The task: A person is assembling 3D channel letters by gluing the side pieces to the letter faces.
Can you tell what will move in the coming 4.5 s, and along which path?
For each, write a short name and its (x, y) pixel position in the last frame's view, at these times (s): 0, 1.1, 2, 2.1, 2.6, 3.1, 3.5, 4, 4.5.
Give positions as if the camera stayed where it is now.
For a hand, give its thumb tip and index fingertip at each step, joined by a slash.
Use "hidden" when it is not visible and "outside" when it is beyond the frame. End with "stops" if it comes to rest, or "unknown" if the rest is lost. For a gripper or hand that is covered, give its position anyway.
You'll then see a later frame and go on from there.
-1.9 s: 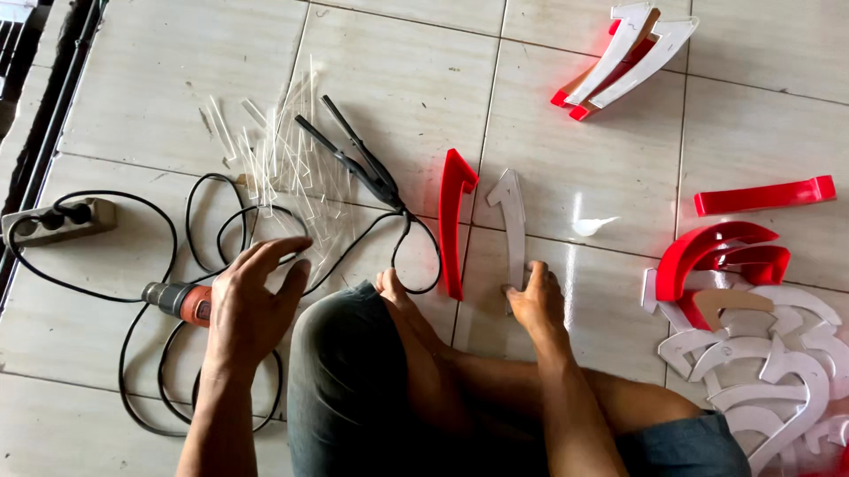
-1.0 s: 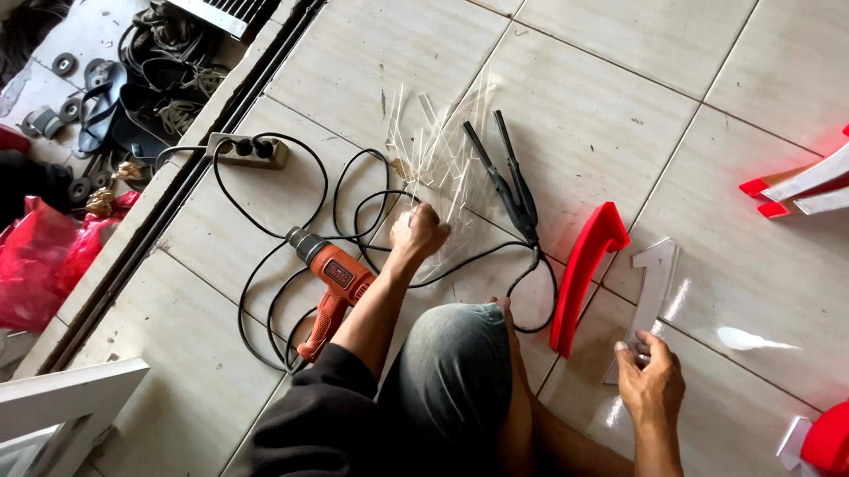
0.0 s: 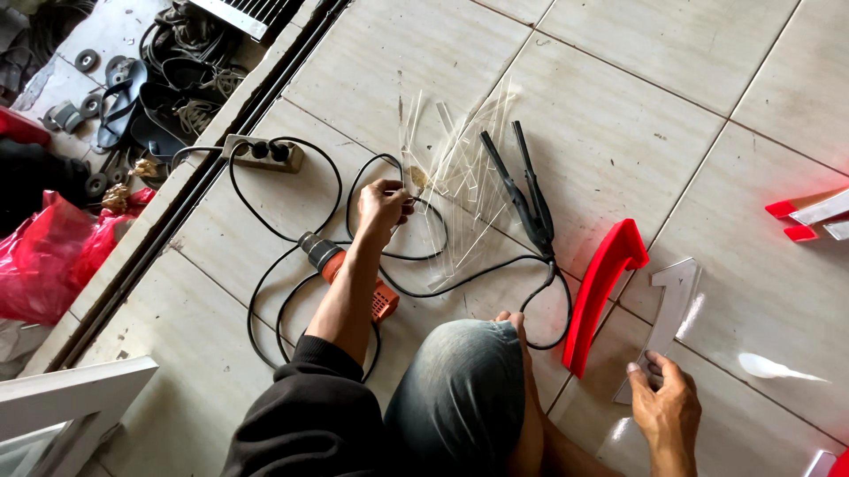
flat white number 1 panel: (667, 322) (665, 324) (676, 317) (676, 317) (676, 317) (678, 321) (684, 323) (687, 327) (697, 313)
clear acrylic strip: hidden (420, 221) (543, 235) (599, 266) (725, 368) (744, 333) (677, 325) (683, 326) (758, 341)
left hand: (406, 190)/(405, 186) (416, 223)/(414, 212) (541, 274)/(538, 231) (600, 298)/(594, 241) (707, 336)/(716, 315) (651, 362)/(667, 342) (659, 330)/(667, 324) (676, 317)/(674, 308) (709, 324)/(696, 325)
right hand: (634, 369)/(648, 357) (640, 362)/(651, 352) (570, 354)/(586, 315) (566, 342)/(605, 303) (729, 411)/(727, 396) (727, 370)/(729, 359) (669, 347)/(675, 334) (690, 346)/(688, 332) (749, 343)/(759, 336)

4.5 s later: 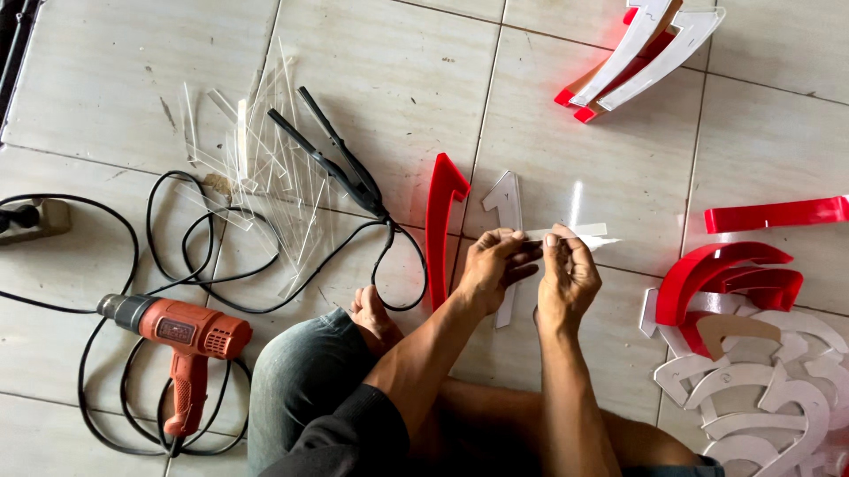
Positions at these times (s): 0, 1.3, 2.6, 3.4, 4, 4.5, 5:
flat white number 1 panel: (511, 225) (512, 235) (516, 241) (517, 248) stops
small white glue bottle: (596, 242) (596, 242) (596, 242) (595, 244) (545, 252) (541, 252) (564, 270)
clear acrylic strip: (560, 232) (509, 241) (513, 247) stops
left hand: (521, 232)/(514, 235) (503, 247)/(504, 238) (511, 243)/(506, 236) stops
right hand: (551, 238)/(559, 227) (507, 265)/(513, 256) (505, 278)/(513, 269) (574, 250)/(614, 236) (538, 266)/(540, 253) (537, 261)/(534, 249) (557, 278)/(550, 274)

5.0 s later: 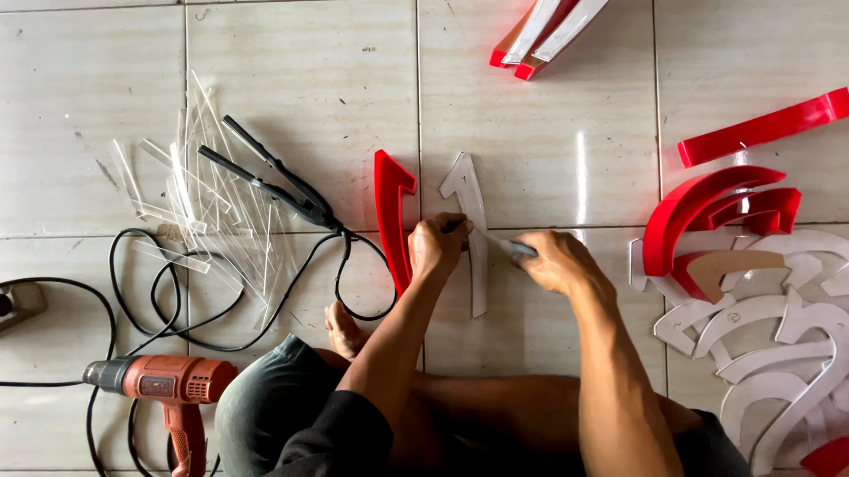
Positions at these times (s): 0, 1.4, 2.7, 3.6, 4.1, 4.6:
small white glue bottle: (519, 248) (544, 211) (533, 208) stops
left hand: (470, 227)/(466, 220) (460, 228)/(456, 219) (463, 227)/(455, 194) stops
right hand: (514, 257)/(510, 253) (548, 234)/(568, 206) (464, 267)/(478, 260) (465, 270)/(476, 259) (461, 272)/(468, 247) (461, 272)/(464, 247)

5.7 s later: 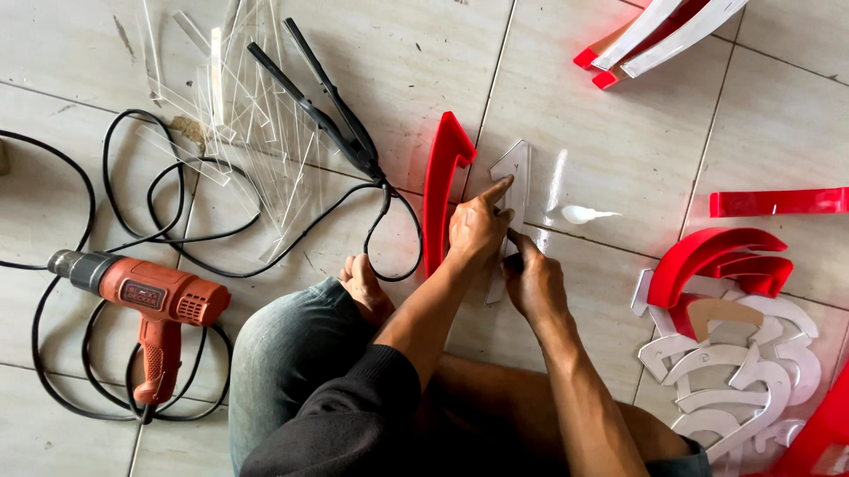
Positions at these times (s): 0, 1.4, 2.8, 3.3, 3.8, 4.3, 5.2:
small white glue bottle: (581, 213) (581, 213) (529, 279) (529, 285) (537, 305) (590, 242) (582, 244)
clear acrylic strip: (515, 212) (512, 221) (520, 228) (518, 227) (519, 228) (516, 225) (511, 215)
left hand: (508, 214)/(509, 179) (504, 245)/(503, 237) (516, 249)/(506, 238) (514, 247)/(502, 236) (514, 248)/(503, 238) (510, 248)/(497, 235) (494, 238)/(494, 229)
right hand: (505, 264)/(507, 231) (533, 263)/(528, 242) (530, 293)/(527, 291) (534, 298)/(531, 300) (545, 320)/(538, 312) (576, 249)/(587, 238) (510, 253)/(514, 219)

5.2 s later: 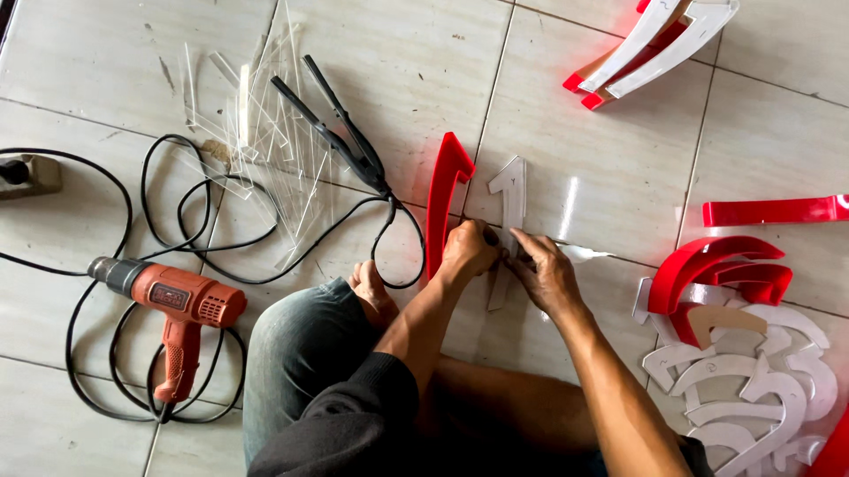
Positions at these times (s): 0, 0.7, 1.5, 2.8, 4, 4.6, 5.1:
red number 1 channel shell: (440, 204) (440, 204) (440, 204) (440, 204) (450, 184) (442, 188) (404, 81)
flat white number 1 panel: (512, 225) (512, 225) (511, 229) (516, 193) stops
clear acrylic strip: hidden hidden hidden hidden hidden (293, 6) (369, 16)
left hand: (494, 248)/(494, 240) (494, 249)/(496, 242) (499, 251)/(499, 242) (237, 153)/(218, 153) (410, 131)/(417, 121) (290, 98)/(301, 93) (328, 102)/(336, 92)
right hand: (510, 261)/(512, 229) (505, 260)/(507, 230) (501, 311)/(516, 263) (515, 309)/(520, 271) (425, 250)/(450, 212) (386, 198)/(394, 149) (409, 154)/(405, 109)

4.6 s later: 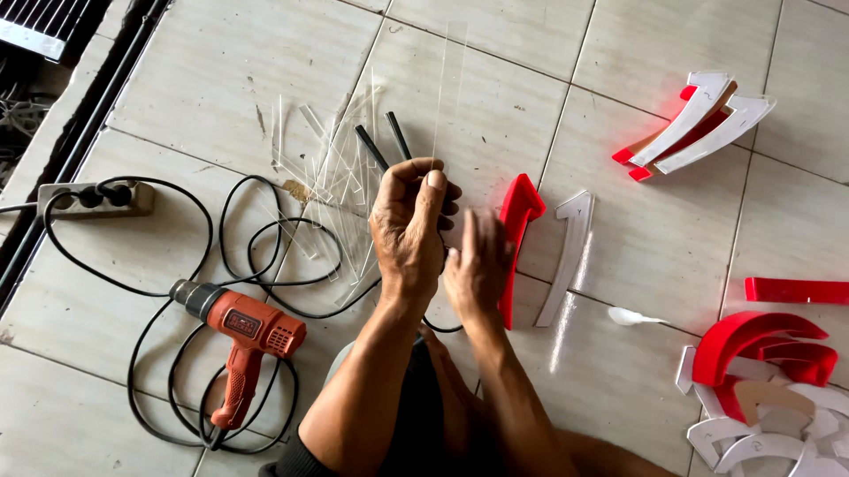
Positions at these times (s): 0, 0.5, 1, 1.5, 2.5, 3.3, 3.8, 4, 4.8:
red number 1 channel shell: (511, 245) (486, 149) (475, 164) (483, 155) (492, 294) (488, 282) stops
clear acrylic strip: (450, 103) (509, 114) (525, 279) hidden hidden (602, 320) (395, 180) hidden hidden
left hand: (436, 174)/(437, 167) (463, 178)/(464, 168) (499, 271)/(493, 252) (498, 223)/(465, 204) (478, 233)/(512, 225) (588, 338)/(577, 343) (376, 197)/(383, 200) (304, 211)/(296, 202) (340, 232)/(360, 203)
right hand: (455, 249)/(470, 207) (480, 211)/(484, 172) (559, 259)/(554, 257) (564, 298)/(562, 292) (547, 294)/(543, 276) (630, 341)/(614, 340) (552, 337)/(558, 298) (544, 333)/(547, 297) (534, 339)/(538, 308)

